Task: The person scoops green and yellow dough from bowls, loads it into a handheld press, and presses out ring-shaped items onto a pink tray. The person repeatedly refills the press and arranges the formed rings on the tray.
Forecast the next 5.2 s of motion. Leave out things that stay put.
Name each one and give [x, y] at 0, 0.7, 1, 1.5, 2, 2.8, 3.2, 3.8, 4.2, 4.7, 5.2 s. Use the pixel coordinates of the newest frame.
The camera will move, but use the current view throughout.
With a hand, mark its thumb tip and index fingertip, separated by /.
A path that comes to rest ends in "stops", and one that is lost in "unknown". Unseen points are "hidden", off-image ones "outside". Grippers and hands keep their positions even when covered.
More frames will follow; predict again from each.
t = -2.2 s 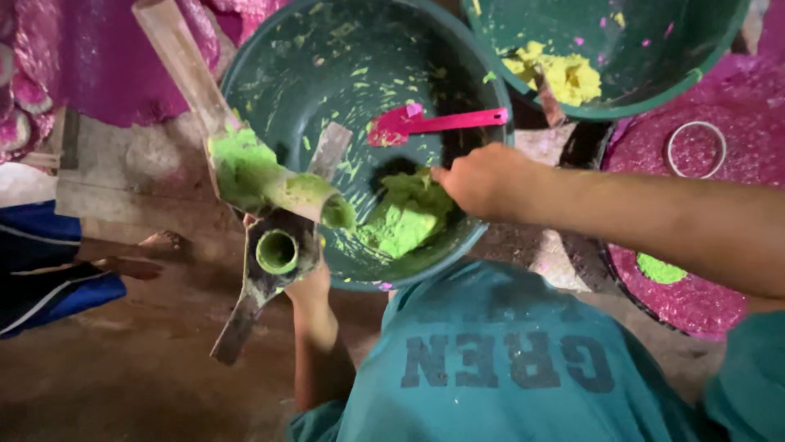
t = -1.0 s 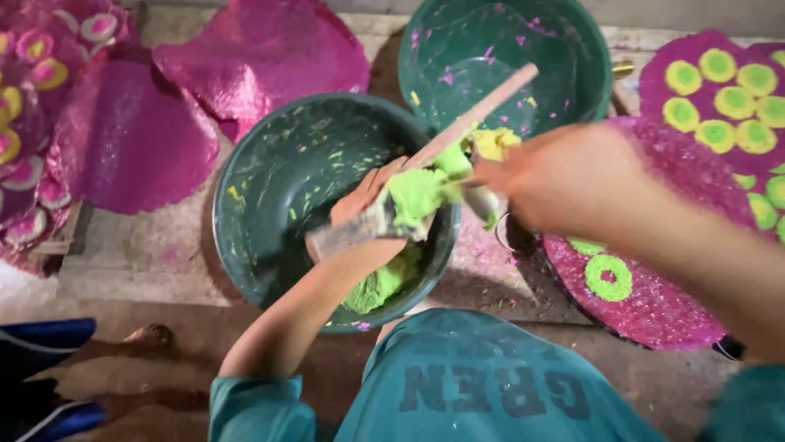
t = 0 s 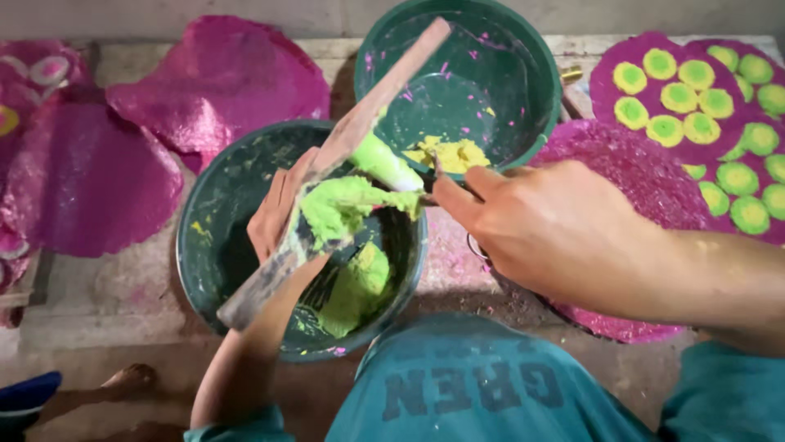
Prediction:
wooden press half with brass barrel: [300, 239] [302, 217] [290, 191] [297, 180] [296, 226] [462, 301] [560, 300] [658, 221] [761, 201] [759, 187] [766, 206]
wooden press plunger: [356, 135] [353, 99] [330, 91] [318, 91] [344, 142] [572, 228] [675, 330] [705, 236] outside outside outside
wooden-handled dough knife: [411, 199] [389, 145] [389, 210] [388, 210] [448, 177] [384, 266] stops
round tray with pink mats: [607, 221] [607, 221] [607, 221] [607, 221] [607, 221] [607, 221] [607, 221] [607, 221] [626, 208] [647, 174] [627, 188]
left hand: [346, 200]/[322, 163] [347, 176]/[321, 131] [339, 168]/[316, 127] [334, 172]/[316, 137] [327, 250]/[330, 230] [476, 341]/[488, 298] [593, 317]/[590, 290] [628, 238]/[624, 203] [513, 187]/[513, 180] [559, 230]/[542, 198] [591, 224]/[599, 204]
right hand: [498, 230]/[460, 195] [447, 199]/[413, 150] [419, 239]/[403, 210] [410, 238]/[393, 208] [474, 200]/[460, 171] [622, 211]/[583, 145] [675, 345]/[686, 312] [693, 305]/[657, 274] [747, 277]/[724, 244] [734, 253]/[721, 222] [735, 271]/[725, 244]

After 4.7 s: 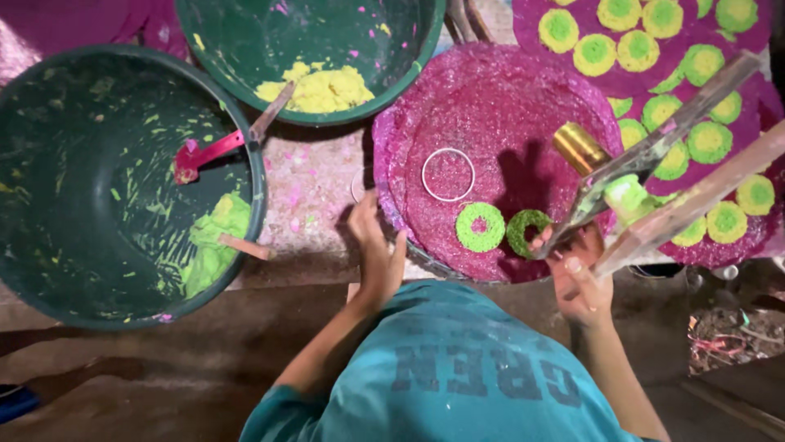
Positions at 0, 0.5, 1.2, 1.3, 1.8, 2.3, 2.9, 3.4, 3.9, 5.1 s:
wooden press half with brass barrel: [610, 182] [620, 200] [457, 229] [460, 230] [430, 189] [426, 169] [509, 187] [593, 172] [606, 170] [593, 170]
wooden press plunger: [662, 221] [668, 242] [506, 212] [509, 212] [469, 171] [463, 158] [549, 180] [650, 180] [658, 183] [645, 182]
white ring mold: [448, 174] [449, 177] [426, 189] [426, 189] [426, 189] [426, 189] [425, 203] [444, 181] [454, 135] [441, 152]
left hand: [403, 229]/[377, 195] [445, 216]/[454, 192] [377, 137]/[444, 100] [368, 132]/[444, 91] [337, 105]/[362, 117] [347, 84]/[368, 101] [433, 178]/[428, 142] [447, 219]/[438, 137] [394, 157]/[401, 115] [422, 143]/[430, 123]
right hand: [570, 263]/[571, 218] [574, 279]/[579, 239] [549, 233]/[505, 263] [542, 230]/[506, 257] [506, 190]/[512, 232] [495, 179]/[502, 192] [587, 212]/[560, 236] [662, 233]/[588, 200] [666, 234]/[595, 201] [648, 232]/[588, 201]

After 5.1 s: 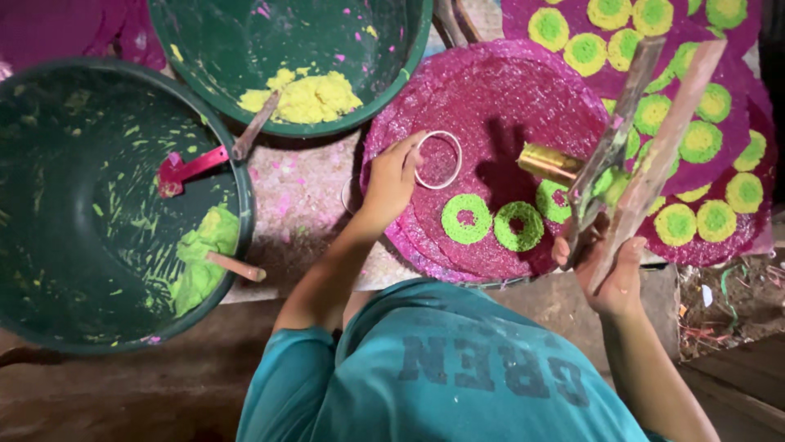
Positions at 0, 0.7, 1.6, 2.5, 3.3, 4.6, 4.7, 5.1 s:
wooden press half with brass barrel: [591, 178] [464, 202] [437, 160] [610, 192] [522, 353] outside outside outside
wooden press plunger: [644, 190] [503, 186] [461, 140] [648, 191] [590, 399] outside outside outside
wooden-handled dough knife: [233, 265] [233, 265] [233, 265] [233, 265] [233, 265] [165, 287] [186, 261] [193, 275]
white ring mold: [435, 160] hidden [435, 179] [439, 177] [460, 124] stops
left hand: [415, 151]/[423, 130] [386, 81]/[444, 84] [350, 71]/[376, 99] [441, 212]/[447, 139] [577, 395]/[590, 365] outside outside outside
right hand: [648, 243]/[586, 208] [536, 202]/[519, 240] [490, 158]/[503, 156] [663, 238]/[604, 248] [633, 414]/[666, 355] [137, 314]/[148, 286] [185, 284]/[196, 270] [154, 318]/[166, 296]

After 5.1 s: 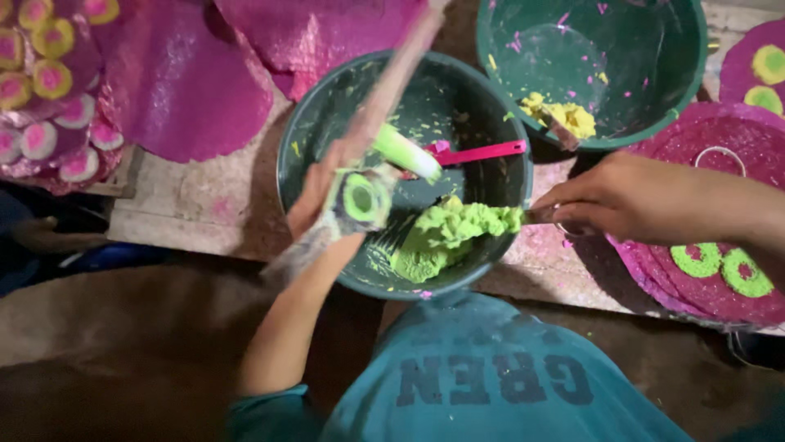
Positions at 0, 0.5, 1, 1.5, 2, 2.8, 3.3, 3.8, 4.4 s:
wooden press half with brass barrel: [356, 206] [411, 222] [420, 214] [419, 211] [412, 192] [398, 155] [381, 156] [376, 145] [596, 262]
wooden press plunger: [372, 129] [486, 185] [489, 170] [497, 153] [467, 126] [420, 52] [451, 94] [404, 70] outside
wooden-handled dough knife: [515, 217] [479, 237] [464, 228] [461, 218] [463, 208] [461, 178] [547, 167] [464, 191] [433, 227]
left hand: [379, 174]/[345, 136] [444, 215]/[451, 185] [457, 217]/[476, 165] [465, 205]/[480, 146] [442, 186]/[433, 122] [432, 148]/[392, 78] [397, 195]/[402, 166] [388, 173]/[393, 137] [614, 309]/[624, 266]
right hand: [562, 222]/[542, 216] [523, 264]/[496, 238] [498, 241]/[496, 226] [500, 239]/[502, 229] [507, 229]/[507, 212] [482, 201]/[475, 170] [591, 192]/[583, 157] [508, 224]/[491, 187] outside

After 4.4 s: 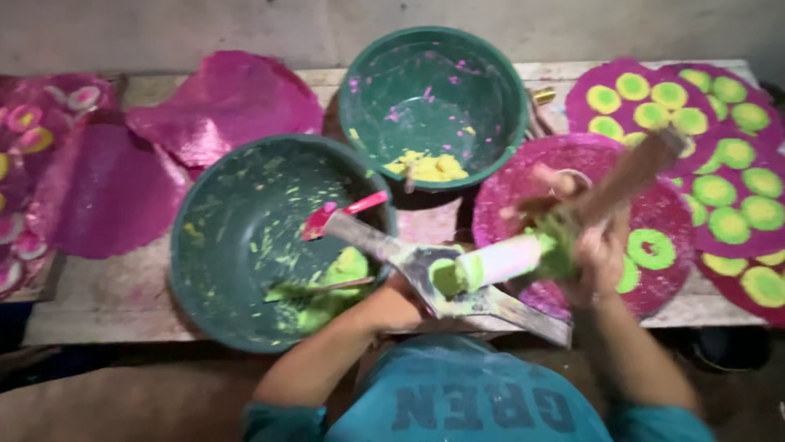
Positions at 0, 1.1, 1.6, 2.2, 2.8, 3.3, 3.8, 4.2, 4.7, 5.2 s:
wooden press half with brass barrel: [442, 280] [689, 267] [684, 235] [658, 215] [609, 215] [558, 215] [542, 209] [528, 190] [600, 218] [709, 228]
wooden press plunger: [564, 233] [747, 299] [745, 263] [724, 242] [666, 225] [594, 193] [566, 192] [557, 184] [642, 211] [773, 241]
white ring mold: [570, 184] [570, 184] [570, 184] [570, 184] [530, 223] [530, 216] [531, 209] [531, 209] [538, 214] [557, 206]
round tray with pink mats: [583, 233] [569, 232] [564, 233] [577, 203] stops
left hand: [461, 319]/[468, 278] [517, 197]/[489, 170] [491, 244]/[455, 225] [515, 241]/[510, 210] [540, 228]/[533, 193] [494, 138]/[518, 135] [472, 156]/[492, 153] [475, 131]/[490, 138] [535, 178]/[541, 167] [552, 238]/[552, 173]
right hand: [574, 277]/[550, 168] [713, 354]/[687, 310] [697, 314]/[676, 274] [672, 296]/[647, 249] [663, 278]/[617, 256] [636, 214]/[620, 260] [595, 207]/[613, 250] [583, 206]/[588, 227] [686, 223]/[667, 267] outside/[709, 262]

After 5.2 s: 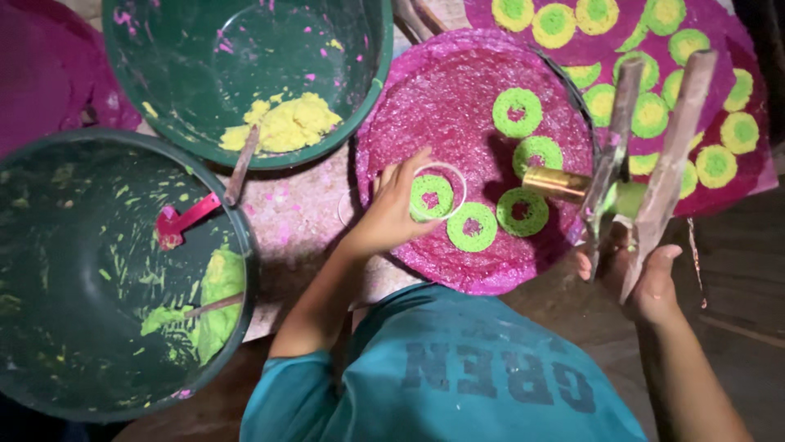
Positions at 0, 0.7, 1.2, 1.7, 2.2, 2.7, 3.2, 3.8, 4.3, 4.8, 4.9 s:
wooden press half with brass barrel: [596, 190] [572, 198] [470, 167] [471, 152] [479, 166] [620, 187] [632, 218] [614, 218] [609, 220] [602, 219] [601, 218]
wooden press plunger: [656, 203] [617, 208] [499, 150] [498, 133] [508, 154] [659, 194] [667, 234] [646, 232] [638, 235] [631, 232] [629, 230]
white ring mold: [438, 190] [482, 172] [471, 169] [471, 169] [471, 169] [490, 178] [489, 179] stops
left hand: [440, 223]/[427, 147] [502, 171]/[485, 105] [386, 73]/[412, 96] [402, 61]/[418, 85] [418, 78]/[429, 98] [489, 200]/[502, 181] [476, 188]/[498, 174] [467, 208]/[493, 199] [463, 206]/[485, 193] stops
right hand: [687, 248]/[597, 224] [649, 242]/[586, 246] [529, 167]/[535, 203] [526, 153]/[538, 162] [536, 166]/[537, 183] [670, 239]/[619, 234] [669, 274]/[621, 250] [651, 272]/[600, 254] [645, 273]/[597, 254] [640, 272]/[592, 255] [638, 272]/[591, 256]

